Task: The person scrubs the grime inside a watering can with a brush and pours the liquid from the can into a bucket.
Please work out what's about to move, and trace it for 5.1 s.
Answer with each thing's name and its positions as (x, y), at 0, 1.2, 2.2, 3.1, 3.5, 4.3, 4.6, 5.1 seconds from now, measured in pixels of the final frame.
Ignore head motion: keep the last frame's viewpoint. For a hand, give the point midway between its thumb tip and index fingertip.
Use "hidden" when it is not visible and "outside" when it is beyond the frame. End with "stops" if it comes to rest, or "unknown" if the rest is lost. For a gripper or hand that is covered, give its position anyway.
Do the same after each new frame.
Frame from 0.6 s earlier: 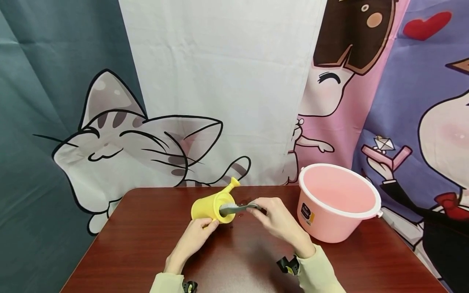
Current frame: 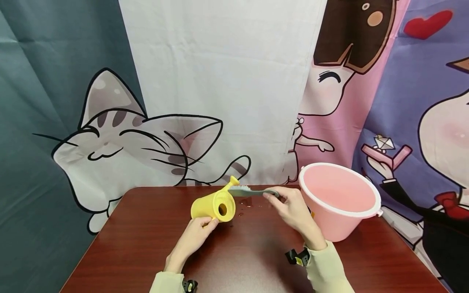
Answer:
gray-green scrub brush: (254, 192) (252, 207) stops
left hand: (212, 228) (213, 228) (213, 226) (207, 224) (201, 220) (191, 219) (190, 218) (198, 214)
right hand: (263, 198) (256, 219) (267, 222) (347, 181) (374, 180) (374, 190) stops

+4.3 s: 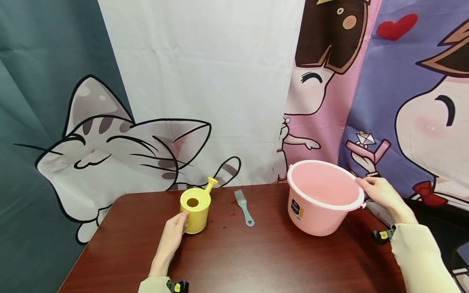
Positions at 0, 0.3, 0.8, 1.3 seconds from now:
yellow watering can: (195, 212) (195, 212) (203, 208) (216, 199)
left hand: (183, 222) (182, 221) (189, 216) (203, 206)

